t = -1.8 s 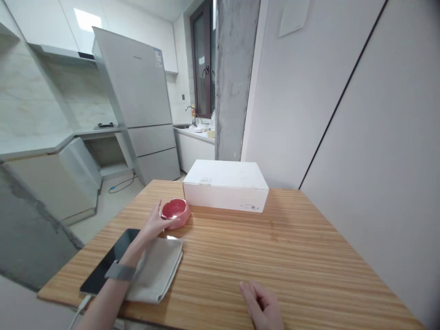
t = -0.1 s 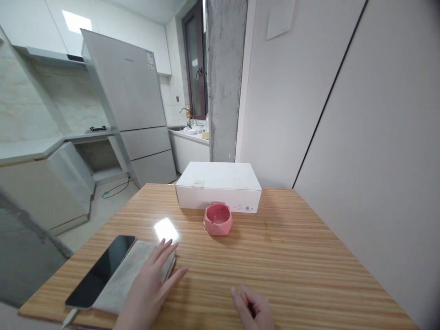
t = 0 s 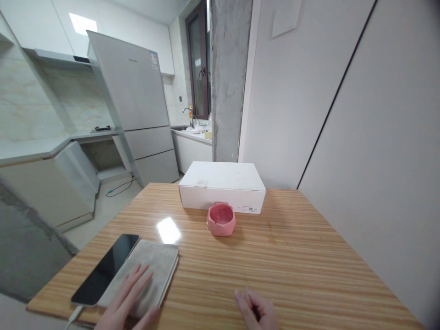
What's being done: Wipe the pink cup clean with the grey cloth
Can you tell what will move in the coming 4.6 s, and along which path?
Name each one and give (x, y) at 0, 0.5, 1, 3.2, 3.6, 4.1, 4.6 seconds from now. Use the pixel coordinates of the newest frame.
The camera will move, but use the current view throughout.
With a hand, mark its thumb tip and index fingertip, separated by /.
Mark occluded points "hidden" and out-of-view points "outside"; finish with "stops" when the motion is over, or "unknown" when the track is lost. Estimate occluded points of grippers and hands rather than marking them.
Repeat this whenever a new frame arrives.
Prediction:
pink faceted cup: (221, 219) (221, 219) (221, 219) (223, 236) (216, 248) (223, 235) (225, 238)
grey cloth: (143, 277) (155, 281) (256, 301) (230, 229) (225, 236) (233, 230) (234, 227)
left hand: (153, 305)/(157, 274) (162, 292)/(165, 281) outside/(265, 313) (223, 221)/(232, 221) (220, 218)/(232, 228) (218, 214)/(237, 223) (221, 217)/(233, 223)

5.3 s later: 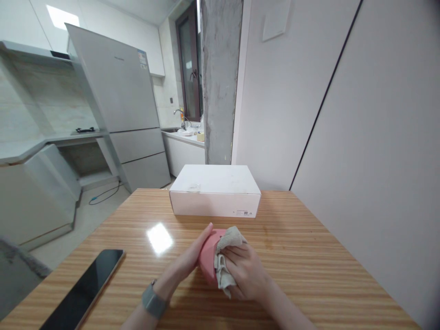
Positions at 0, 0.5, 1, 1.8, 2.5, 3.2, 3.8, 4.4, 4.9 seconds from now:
pink faceted cup: (211, 258) (220, 246) (219, 248) (212, 257) (214, 255) (215, 255) (226, 242) (225, 245) (218, 252)
grey cloth: (226, 257) (234, 247) (234, 248) (228, 256) (231, 256) (231, 256) (243, 241) (241, 246) (233, 252)
left hand: (213, 224)/(230, 240) (216, 229)/(223, 246) (216, 229)/(219, 249) (219, 228)/(229, 237) (216, 226)/(227, 238) (216, 226)/(229, 239) (221, 231)/(232, 230) (220, 233)/(232, 239) (218, 228)/(228, 236)
right hand: (220, 281)/(214, 268) (229, 267)/(223, 261) (231, 265)/(223, 259) (223, 278)/(216, 267) (228, 276)/(219, 265) (227, 278)/(218, 266) (235, 257)/(229, 255) (235, 263)/(227, 255) (230, 272)/(222, 262)

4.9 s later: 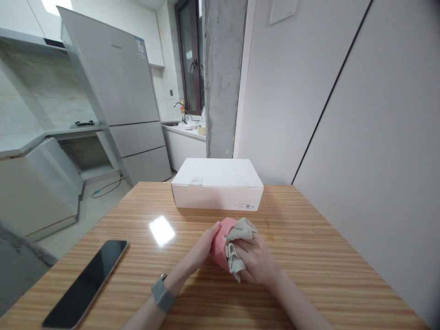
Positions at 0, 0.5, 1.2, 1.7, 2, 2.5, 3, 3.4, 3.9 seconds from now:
pink faceted cup: (221, 244) (223, 246) (230, 238) (222, 243) (228, 239) (227, 242) (219, 251) (230, 234) (221, 246)
grey cloth: (237, 244) (240, 246) (248, 240) (237, 245) (244, 239) (243, 240) (236, 252) (246, 235) (235, 250)
left hand: (222, 221)/(231, 229) (220, 219)/(234, 227) (222, 222)/(238, 223) (222, 222)/(230, 225) (221, 220)/(235, 225) (223, 223)/(235, 231) (221, 219)/(234, 232) (223, 224)/(234, 221) (221, 222)/(227, 234)
right hand: (234, 262)/(225, 253) (235, 264)/(227, 256) (242, 258)/(234, 250) (233, 260)/(227, 256) (239, 256)/(231, 251) (239, 256)/(233, 253) (232, 270)/(223, 260) (241, 249)/(234, 248) (231, 268)/(225, 264)

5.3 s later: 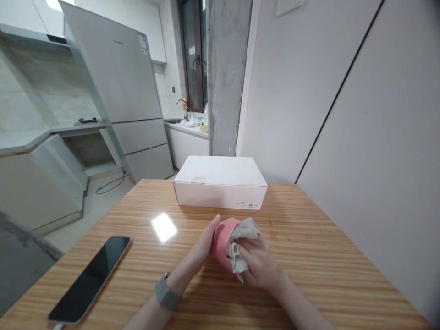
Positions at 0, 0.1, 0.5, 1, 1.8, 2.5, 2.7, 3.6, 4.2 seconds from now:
pink faceted cup: (223, 243) (218, 250) (232, 234) (222, 248) (221, 247) (226, 228) (226, 229) (235, 241) (238, 238)
grey cloth: (241, 244) (234, 254) (248, 236) (239, 251) (237, 248) (252, 214) (254, 220) stops
left hand: (221, 217)/(235, 228) (223, 219)/(232, 227) (227, 221)/(239, 221) (223, 219)/(234, 229) (224, 219)/(236, 230) (218, 214)/(226, 213) (212, 209)/(227, 213) (221, 217)/(235, 225) (219, 217)/(234, 226)
right hand: (237, 262)/(229, 258) (231, 271)/(225, 266) (243, 250)/(234, 243) (235, 267)/(226, 260) (234, 268)/(225, 260) (253, 231)/(244, 216) (257, 216)/(245, 214) stops

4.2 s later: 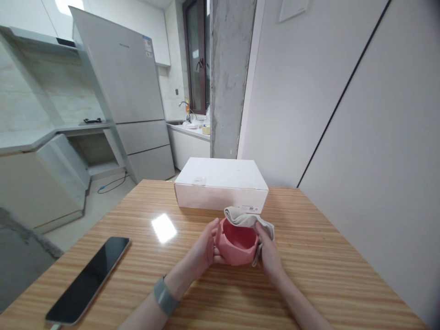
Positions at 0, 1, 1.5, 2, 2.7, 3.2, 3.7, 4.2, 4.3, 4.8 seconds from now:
pink faceted cup: (238, 242) (236, 232) (237, 239) (239, 244) (237, 239) (233, 231) (232, 230) (231, 226) (237, 222) (228, 228)
left hand: (219, 220)/(234, 230) (223, 225)/(230, 227) (222, 224)/(232, 229) (224, 227)/(234, 230) (220, 220)/(230, 230) (233, 238)/(229, 221) (215, 219)/(226, 217) (212, 216)/(225, 216) (218, 219)/(228, 218) (225, 225)/(218, 214)

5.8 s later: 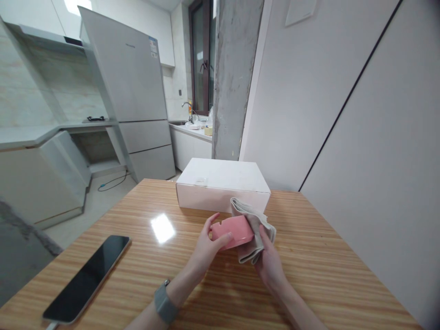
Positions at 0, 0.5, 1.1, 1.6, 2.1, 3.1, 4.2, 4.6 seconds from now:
pink faceted cup: (232, 232) (244, 247) (240, 251) (237, 245) (223, 232) (229, 232) stops
grey cloth: (256, 229) (257, 224) (252, 222) (252, 228) (240, 237) (250, 235) stops
left hand: (231, 233)/(219, 215) (244, 256)/(232, 221) (247, 257)/(233, 218) (239, 247)/(229, 217) (224, 224)/(220, 216) (238, 242)/(219, 213) (237, 240)/(216, 212) (233, 236)/(219, 213)
right hand: (259, 223)/(249, 220) (262, 221)/(250, 219) (255, 227)/(245, 221) (249, 233)/(245, 229) (239, 243)/(232, 225) (249, 239)/(238, 229) unknown

